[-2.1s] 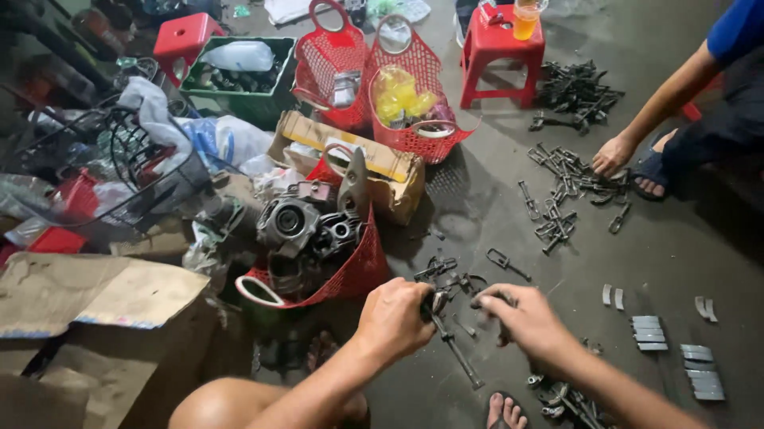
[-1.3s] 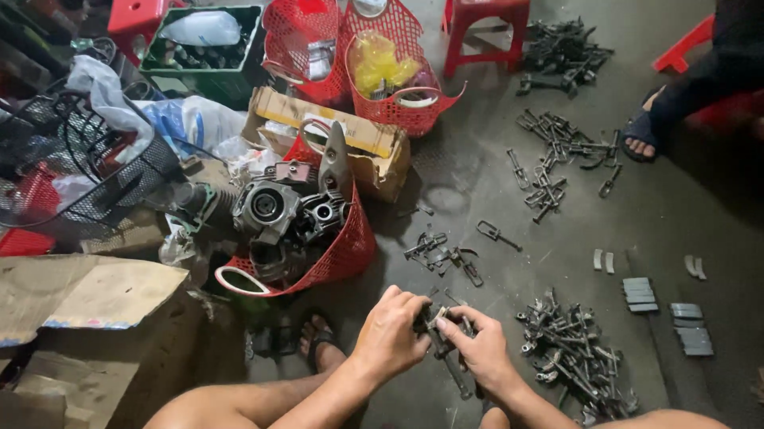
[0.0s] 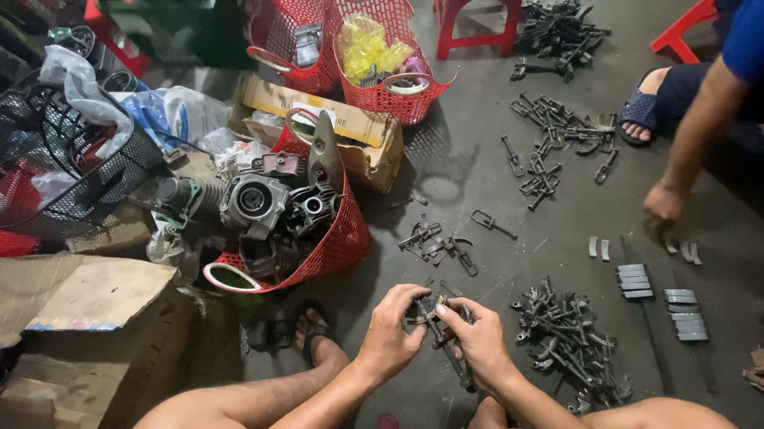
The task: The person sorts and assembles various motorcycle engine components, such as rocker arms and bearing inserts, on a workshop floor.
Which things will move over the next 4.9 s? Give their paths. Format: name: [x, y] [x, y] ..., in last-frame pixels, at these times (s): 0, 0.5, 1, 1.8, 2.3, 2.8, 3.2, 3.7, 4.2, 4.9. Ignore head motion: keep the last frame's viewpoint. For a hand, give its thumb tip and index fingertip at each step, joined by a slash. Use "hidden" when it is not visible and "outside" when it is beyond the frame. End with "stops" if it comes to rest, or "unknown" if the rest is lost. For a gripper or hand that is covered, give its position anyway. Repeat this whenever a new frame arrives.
metal screw clamp with curved shoe: [438, 327] [437, 326] [433, 310] [418, 295] [419, 297] [417, 293] [417, 294] [418, 291] [421, 291] [422, 297]
left hand: [421, 324]/[425, 293] [421, 324]/[424, 293] [417, 317]/[419, 288] [402, 300]/[403, 267] [402, 299]/[404, 270] [400, 298]/[400, 268] [400, 297]/[400, 267] [401, 297]/[401, 266] [404, 302]/[405, 266] [412, 307]/[412, 275]
right hand: [440, 310]/[438, 309] [438, 311]/[435, 310] [434, 322]/[433, 309] [435, 324]/[444, 318] [433, 326]/[442, 310] [439, 318]/[443, 315] [437, 319]/[443, 309] [440, 316]/[445, 308] [444, 312]/[443, 316] [445, 323]/[447, 318]

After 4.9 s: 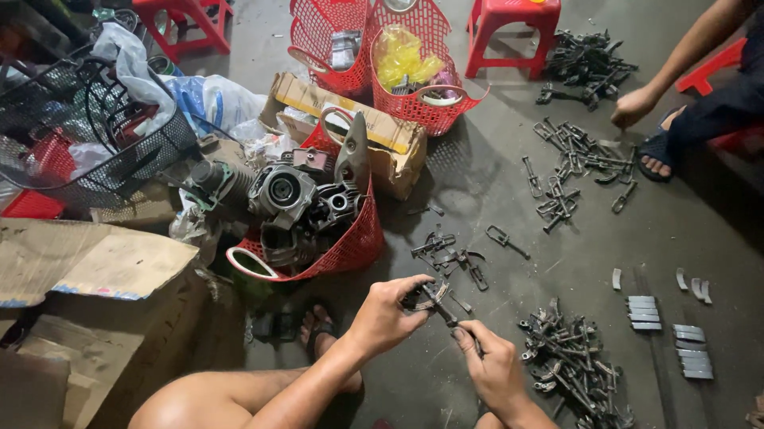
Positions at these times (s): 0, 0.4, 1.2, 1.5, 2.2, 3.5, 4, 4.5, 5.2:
metal screw clamp with curved shoe: [438, 304] [437, 304] [439, 303] [436, 295] [440, 301] [433, 308] [438, 321] stops
long metal U-loop bolt tool: [475, 344] [477, 341] [485, 359] [481, 336] [480, 376] [502, 321] [488, 330] stops
left hand: [429, 312]/[433, 281] [425, 310]/[430, 278] [421, 302]/[424, 272] [421, 300]/[417, 273] [420, 305]/[418, 273] [426, 321]/[423, 299] [431, 333]/[437, 325] [435, 335]/[440, 324] [436, 330]/[437, 319]
right hand: [458, 332]/[460, 328] [455, 329]/[460, 324] [485, 316]/[467, 328] [464, 324]/[475, 319] [477, 316]/[478, 344] [474, 309]/[486, 308] [465, 316]/[483, 318] [470, 307]/[482, 313] [476, 310]/[483, 316]

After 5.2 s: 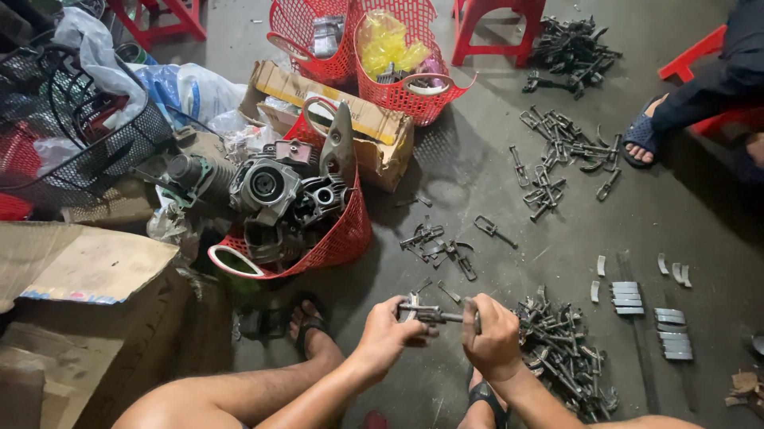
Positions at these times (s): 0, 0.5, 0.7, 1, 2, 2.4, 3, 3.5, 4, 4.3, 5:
metal screw clamp with curved shoe: [427, 313] [426, 307] [429, 305] [425, 309] [427, 338] [429, 342] [418, 308] [423, 315] [428, 308] [478, 278] hidden
long metal U-loop bolt tool: [476, 321] [485, 314] [490, 313] [485, 316] [450, 395] [451, 404] [474, 375] [470, 353] [475, 347] [511, 354] [564, 363]
left hand: [425, 324]/[426, 313] [418, 317]/[409, 285] [422, 314]/[411, 271] [418, 317]/[415, 301] [414, 340]/[420, 315] [410, 342]/[420, 321] [394, 323]/[394, 240] [396, 317]/[388, 237] [390, 312]/[388, 241] [377, 339]/[391, 291] [398, 279]/[395, 277]
right hand: [465, 304]/[472, 310] [478, 296]/[466, 313] [481, 293]/[471, 309] [477, 296]/[470, 307] [449, 339]/[454, 363] [448, 344]/[454, 367] [459, 325]/[453, 337] [450, 347]/[442, 347] [448, 340]/[450, 333] [518, 306]/[520, 304] [557, 325]/[569, 335]

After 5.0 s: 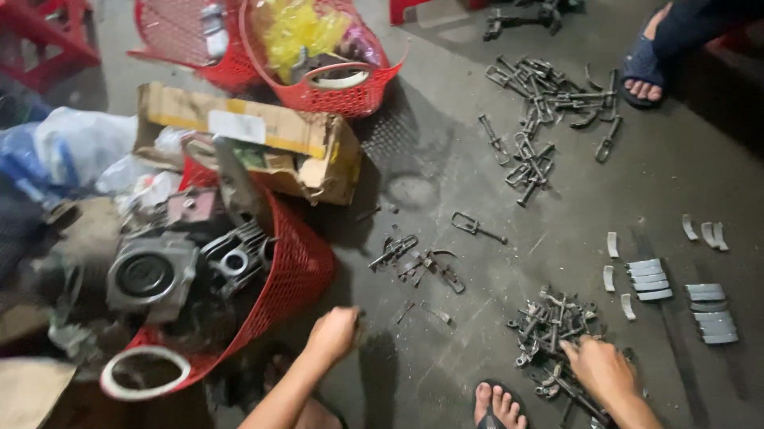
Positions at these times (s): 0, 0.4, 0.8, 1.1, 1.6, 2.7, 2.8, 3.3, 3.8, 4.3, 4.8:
long metal U-loop bolt tool: [578, 391] [472, 326] stops
metal screw clamp with curved shoe: [394, 251] [394, 251] [394, 251] [398, 250] [405, 267] [450, 257] stops
curved silver insert: hidden hidden hidden hidden [662, 289] [479, 267] [478, 268] [481, 267] [480, 263] [481, 264] hidden
curved silver insert: [628, 306] [628, 306] [628, 306] [628, 306] [628, 306] [628, 306] [628, 306] [628, 306] [628, 306] [536, 266] [477, 270]
left hand: [358, 329]/[355, 325] [422, 248]/[428, 233] [391, 257]/[379, 246] [387, 266]/[384, 258] [400, 265]/[399, 261] [452, 256]/[455, 252] stops
right hand: [562, 341]/[579, 350] [461, 329]/[467, 322] [528, 301]/[532, 295] [653, 300]/[665, 293] [653, 295]/[662, 283] [491, 277]/[498, 273] [488, 279]/[494, 274] [490, 275]/[498, 266] [605, 318]/[623, 318] [542, 279]/[538, 281] [485, 276]/[483, 283]

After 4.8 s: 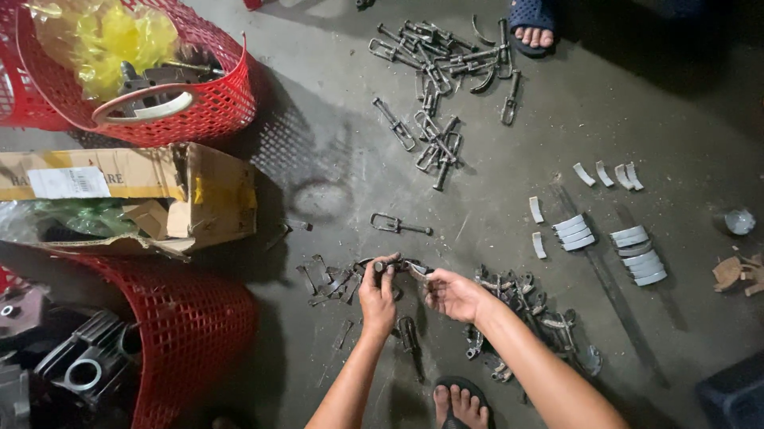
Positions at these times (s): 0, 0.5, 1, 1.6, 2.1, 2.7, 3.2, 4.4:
left hand: [390, 267]/[392, 260] [391, 270]/[392, 260] [395, 271]/[391, 261] [395, 270]/[392, 258] [395, 267]/[391, 257] [397, 266]/[392, 257] [396, 268]/[391, 257] [413, 278]/[375, 241]
right hand: [430, 276]/[429, 283] [428, 266]/[426, 274] [388, 317]/[385, 310] [382, 331]/[376, 322] [423, 311]/[422, 291] [439, 278]/[440, 268] [441, 279]/[443, 268] [412, 275]/[410, 260]

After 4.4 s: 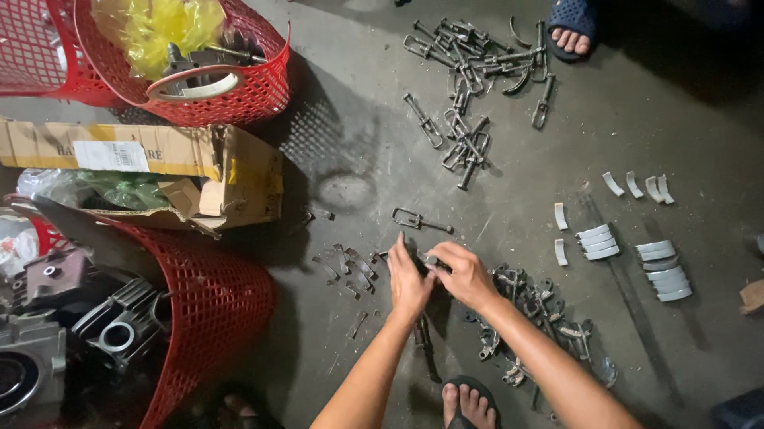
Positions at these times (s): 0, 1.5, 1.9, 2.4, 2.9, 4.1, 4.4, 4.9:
metal screw clamp with curved shoe: [424, 261] outside outside outside outside outside outside outside
left hand: [432, 273]/[397, 233] outside outside outside outside outside outside outside
right hand: [433, 269]/[432, 254] outside outside outside outside outside outside outside

